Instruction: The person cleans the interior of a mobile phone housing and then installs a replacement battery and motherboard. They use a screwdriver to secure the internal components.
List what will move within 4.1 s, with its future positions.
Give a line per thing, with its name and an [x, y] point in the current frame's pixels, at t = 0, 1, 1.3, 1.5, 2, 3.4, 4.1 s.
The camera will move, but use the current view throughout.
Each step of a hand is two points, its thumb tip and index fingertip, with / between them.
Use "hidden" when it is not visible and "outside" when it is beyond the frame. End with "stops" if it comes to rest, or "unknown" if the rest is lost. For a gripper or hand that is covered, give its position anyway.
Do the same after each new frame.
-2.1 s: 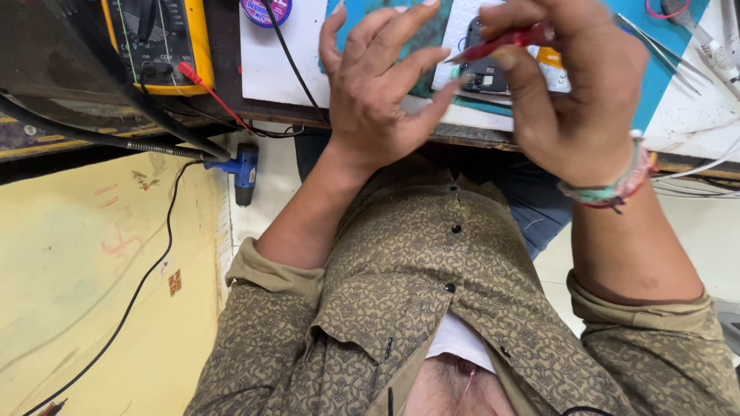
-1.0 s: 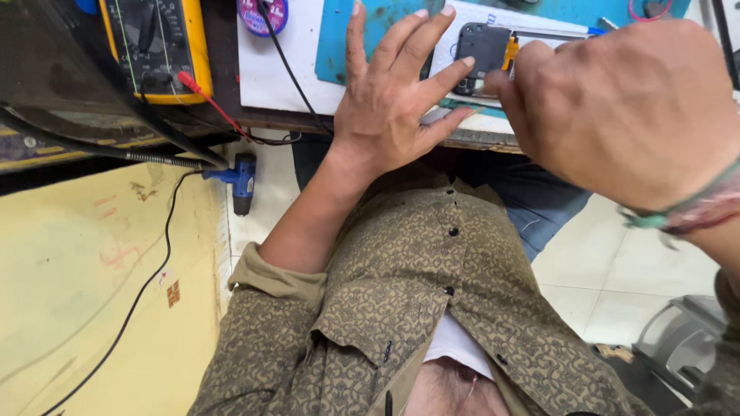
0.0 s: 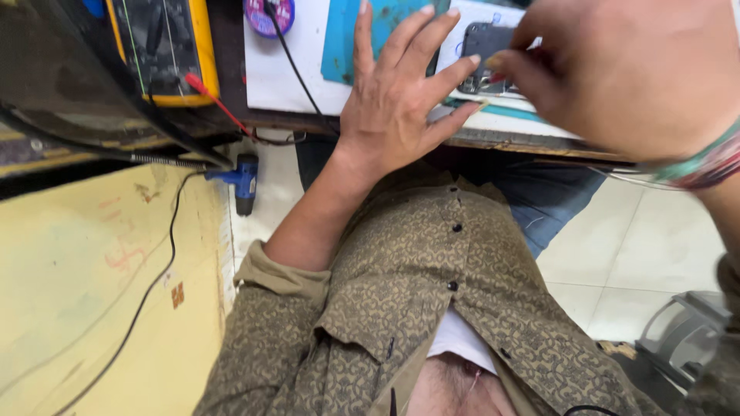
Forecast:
red precision screwdriver: [509, 72] [510, 18] [504, 19] [507, 17] [509, 15] [505, 26] [689, 24]
left hand: [467, 110]/[468, 63] [443, 51]/[433, 40] [447, 55]/[434, 37] [445, 59]/[428, 37] [437, 51]/[423, 15] [441, 63]/[440, 43] [478, 108]/[471, 53]
right hand: [507, 66]/[542, 68] [525, 16]/[547, 15] [524, 15]/[541, 13] [532, 18]/[551, 15] [534, 9]/[553, 16] [527, 14]/[544, 12] [721, 57]/[719, 12]

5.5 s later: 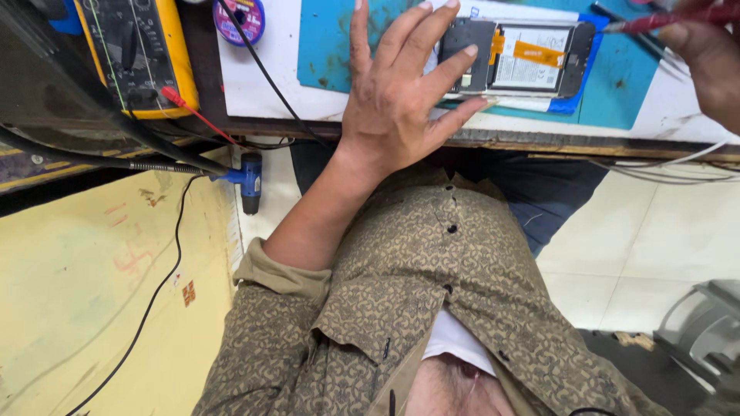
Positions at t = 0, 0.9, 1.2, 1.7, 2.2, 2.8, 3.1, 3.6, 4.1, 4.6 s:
red precision screwdriver: [673, 18] [666, 6] [657, 13] outside [460, 12] [520, 21] [529, 22] [516, 37] [509, 51] [641, 18]
left hand: [474, 105]/[468, 54] [476, 100]/[469, 49] [475, 100]/[466, 50] [467, 96]/[444, 17] [371, 62]/[339, 17] [445, 55]/[436, 39] [444, 55]/[436, 42] [443, 57]/[436, 47] [440, 57]/[433, 47] [480, 106]/[471, 37]
right hand: [651, 33]/[628, 40] [624, 39]/[604, 43] [621, 43]/[602, 40] [617, 40]/[605, 20] [463, 16]/outside [536, 17]/outside [550, 19]/outside [512, 50]/[553, 9] [505, 53]/[534, 12] [659, 32]/[659, 5]

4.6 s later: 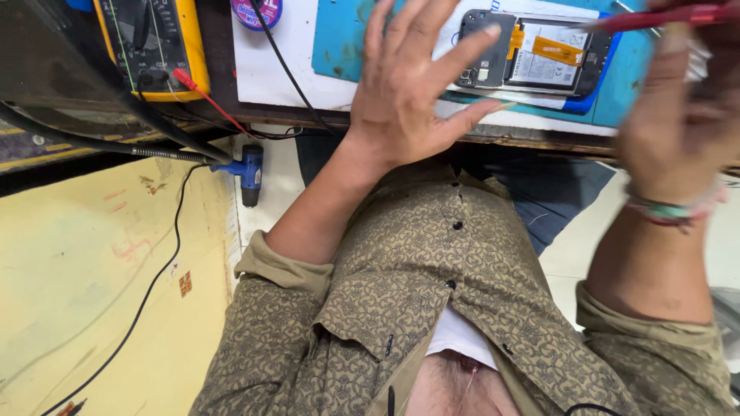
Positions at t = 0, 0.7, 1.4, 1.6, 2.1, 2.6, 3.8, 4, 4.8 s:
red precision screwdriver: [659, 18] [671, 38] [664, 37] [649, 40] [655, 24] hidden [548, 28] [554, 28] [529, 55]
left hand: [491, 104]/[484, 33] [484, 102]/[485, 55] [487, 98]/[488, 53] [486, 96]/[487, 52] [490, 97]/[488, 51] [486, 96]/[484, 52] [471, 65]/[467, 51] [468, 63]/[461, 53] [466, 66]/[457, 60]
right hand: [678, 33]/[679, 5] [679, 64]/[672, 43] [669, 39]/[670, 36] [664, 27]/[661, 17] [631, 20]/[654, 11] [674, 4]/[663, 13] outside/[598, 3] [580, 2]/[603, 7] [525, 66]/[561, 16]

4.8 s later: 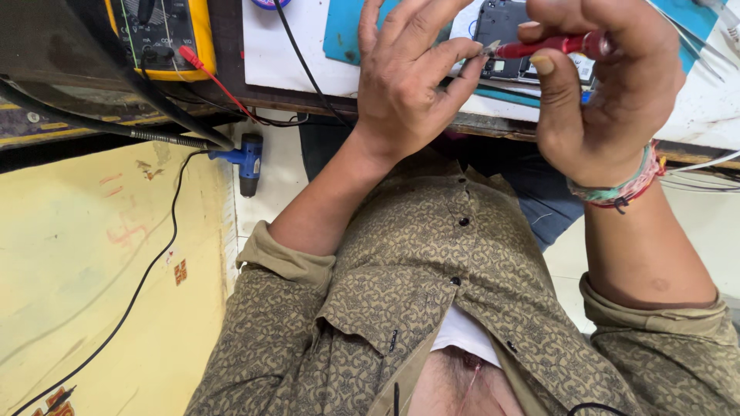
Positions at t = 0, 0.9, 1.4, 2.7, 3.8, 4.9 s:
red precision screwdriver: [548, 47] [516, 71] [508, 63] [567, 119] [587, 138] [584, 136]
black smartphone with open back: [546, 46] [546, 46] [546, 46] [545, 71] [481, 146] [481, 145]
left hand: [478, 59]/[470, 52] [502, 89]/[488, 22] [501, 86]/[488, 26] [486, 127]/[492, 65] [475, 138]/[493, 124] [480, 136]/[498, 125]
right hand: [542, 59]/[584, 6] [506, 67]/[525, 47] [522, 65]/[549, 53] [543, 121]/[562, 85] [529, 150]/[523, 144] [530, 148]/[523, 142]

